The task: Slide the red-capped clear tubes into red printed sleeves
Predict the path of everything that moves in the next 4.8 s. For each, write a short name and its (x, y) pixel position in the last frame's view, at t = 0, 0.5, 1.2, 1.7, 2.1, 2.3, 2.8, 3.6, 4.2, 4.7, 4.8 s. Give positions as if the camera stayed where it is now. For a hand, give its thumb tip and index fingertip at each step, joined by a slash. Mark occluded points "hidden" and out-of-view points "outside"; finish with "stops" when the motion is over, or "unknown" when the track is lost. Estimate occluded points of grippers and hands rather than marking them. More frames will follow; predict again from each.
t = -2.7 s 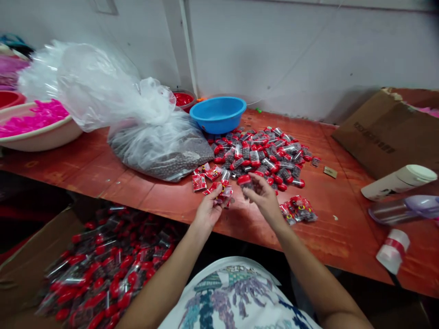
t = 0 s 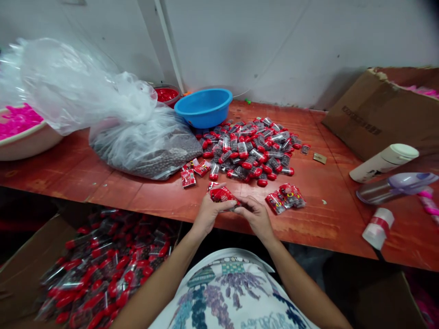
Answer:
stack of red printed sleeves: (219, 193) (217, 194) (213, 193) (211, 191) (210, 190) (209, 190) (211, 190) (212, 190) (214, 189) (219, 191) (217, 192)
red-capped clear tube: (232, 198) (288, 186) (299, 197) stops
red-capped clear tube: hidden hidden (246, 165) (231, 191) (229, 193) (230, 193) (226, 199) (227, 198) (229, 196) (234, 195) (236, 197)
left hand: (235, 202)/(226, 184) (226, 194)/(227, 185) (220, 193)/(216, 189) (212, 186)/(209, 185) (216, 187)/(213, 185) (218, 187)/(214, 185) (226, 194)/(219, 190) (227, 199)/(220, 188) (228, 195)/(218, 181) (236, 202)/(231, 192) (240, 203)/(235, 195)
right hand: (236, 209)/(235, 197) (296, 190)/(297, 185) (253, 169)/(243, 164) (233, 195)/(229, 198) (230, 200)/(226, 199) (229, 200)/(225, 197) (229, 207)/(222, 193) (230, 209)/(228, 195) (233, 206)/(233, 195) (237, 207)/(236, 196) (241, 208)/(241, 199)

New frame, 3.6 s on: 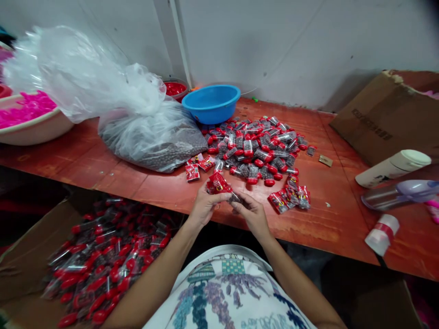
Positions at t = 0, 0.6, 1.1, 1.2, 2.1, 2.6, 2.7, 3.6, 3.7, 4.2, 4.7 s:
red-capped clear tube: (252, 175) (252, 175) (252, 175) (252, 175) (252, 175) (252, 175) (253, 176) (237, 194) (237, 198) stops
left hand: (231, 194)/(224, 183) (232, 190)/(223, 177) (240, 197)/(235, 188) (244, 199)/(239, 191) (225, 189)/(225, 183) (221, 194)/(219, 189) (220, 193)/(217, 190) (224, 195)/(219, 192) (222, 193)/(219, 190) stops
right hand: (234, 204)/(232, 191) (236, 201)/(237, 191) (240, 203)/(240, 192) (244, 204)/(244, 196) (270, 192)/(264, 187) (255, 181)/(246, 174) (261, 178)/(252, 172) (239, 199)/(235, 197) stops

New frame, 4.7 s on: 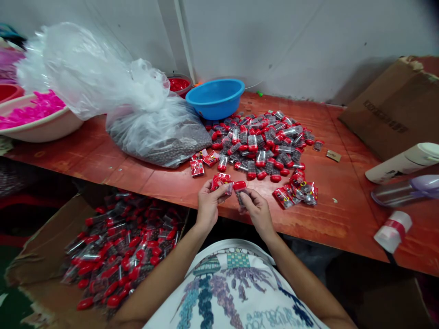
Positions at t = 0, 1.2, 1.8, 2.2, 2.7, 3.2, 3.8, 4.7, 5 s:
red-capped clear tube: (241, 192) (241, 195) (238, 190) (241, 197) (239, 192) (250, 193) (242, 191) hidden hidden
bunch of tubes in red sleeves: (295, 192) (295, 192) (295, 192) (295, 192) (295, 192) (295, 192) (295, 192) (293, 193) (318, 209)
left hand: (229, 185)/(223, 183) (239, 194)/(231, 179) (239, 193)/(234, 177) (240, 191)/(232, 183) (240, 192)/(235, 183) (246, 190)/(236, 173) (249, 200)/(241, 182) (288, 205)/(275, 178) (306, 225)/(300, 197)
right hand: (242, 195)/(238, 194) (239, 203)/(238, 188) (242, 200)/(244, 191) (240, 203)/(245, 191) (242, 202)/(246, 191) (244, 199)/(248, 192) (246, 204)/(246, 191) (288, 196)/(294, 181) (302, 214)/(311, 195)

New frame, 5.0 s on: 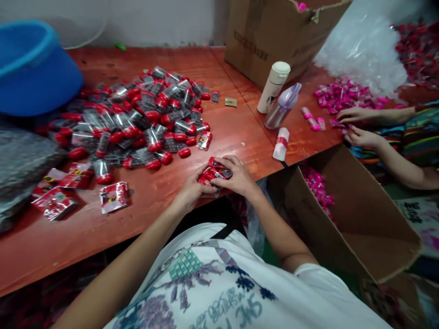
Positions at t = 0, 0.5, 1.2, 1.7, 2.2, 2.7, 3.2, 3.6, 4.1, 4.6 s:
stack of red printed sleeves: (114, 197) (114, 197) (114, 197) (116, 199) (114, 202) (106, 210) (102, 213) (100, 215) (94, 217) (99, 217)
bunch of tubes in red sleeves: (214, 174) (252, 206) hidden hidden hidden hidden hidden hidden hidden hidden
tube in red printed sleeve: (204, 141) (204, 141) (204, 141) (210, 163) hidden hidden hidden hidden hidden hidden
red-capped clear tube: (150, 160) (150, 160) (150, 160) (150, 160) (150, 160) (150, 160) (150, 160) (148, 169) (146, 181) (125, 209)
left hand: (219, 190)/(211, 164) (256, 221)/(254, 200) (158, 198)/(159, 194) (109, 207)/(102, 199) (97, 209)/(95, 208) (96, 224)/(99, 213) (92, 214)/(99, 207) (93, 214)/(96, 209) (93, 215)/(88, 216) (97, 207)/(86, 209)
right hand: (215, 181)/(215, 159) (258, 209)/(257, 198) (242, 197)/(239, 200) (207, 174)/(205, 166) (241, 221)/(238, 218) (114, 225)/(117, 204) (112, 207)/(116, 209) (136, 177)/(121, 178) (143, 183)/(138, 181) (121, 221)/(114, 208)

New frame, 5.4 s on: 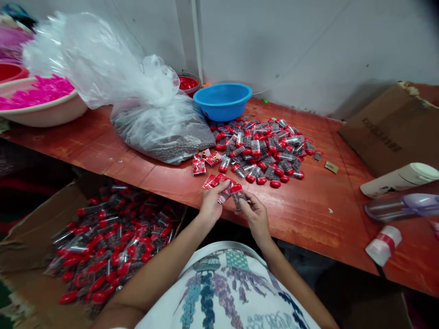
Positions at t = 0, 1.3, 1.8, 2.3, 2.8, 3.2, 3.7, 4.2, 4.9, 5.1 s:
stack of red printed sleeves: (217, 186) (223, 182) (227, 181) (228, 185) (227, 188) (225, 189) (224, 188) (217, 188) stops
red-capped clear tube: (238, 195) (238, 196) (240, 195) (242, 192) (244, 195) (291, 199) (296, 198) stops
red-capped clear tube: (252, 175) (252, 175) (252, 175) (252, 175) (252, 175) (252, 175) (252, 175) (249, 181) (244, 192) (241, 193)
left hand: (231, 181)/(226, 181) (239, 191)/(235, 187) (243, 192)/(238, 185) (242, 196)/(239, 188) (246, 198)/(242, 192) (234, 195)/(231, 189) (235, 191)/(233, 184) (223, 185)/(220, 183) (227, 184)/(225, 181) (228, 183)/(225, 182)
right hand: (242, 200)/(240, 190) (244, 202)/(240, 193) (247, 200)/(244, 193) (248, 199)/(251, 191) (246, 202)/(246, 192) (293, 202)/(298, 198) (239, 193)/(234, 184) (252, 183)/(248, 182) (247, 193)/(243, 189) (245, 193)/(242, 190)

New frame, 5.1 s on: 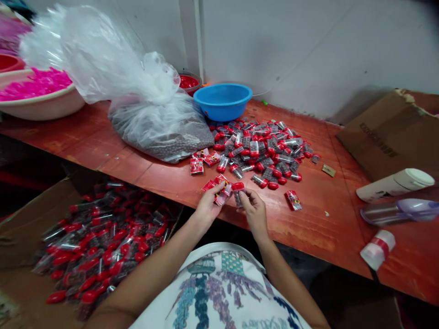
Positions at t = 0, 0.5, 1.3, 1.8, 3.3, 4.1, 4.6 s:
stack of red printed sleeves: (217, 188) (215, 187) (215, 186) (218, 183) (228, 193) (224, 190) (217, 189)
red-capped clear tube: (239, 194) (238, 195) (237, 197) (237, 199) (264, 200) (289, 201) (289, 201)
red-capped clear tube: (259, 181) (259, 181) (259, 181) (259, 181) (259, 181) (259, 181) (247, 190)
left hand: (225, 183)/(223, 182) (227, 183)/(225, 182) (228, 184)/(224, 183) (234, 189)/(229, 186) (241, 199)/(237, 192) (233, 193)/(230, 188) (223, 184)/(223, 183)
right hand: (243, 194)/(239, 191) (241, 194)/(238, 192) (241, 196)/(237, 193) (241, 198)/(236, 192) (269, 208)/(270, 205) (246, 185)/(242, 180) (249, 198)/(244, 190)

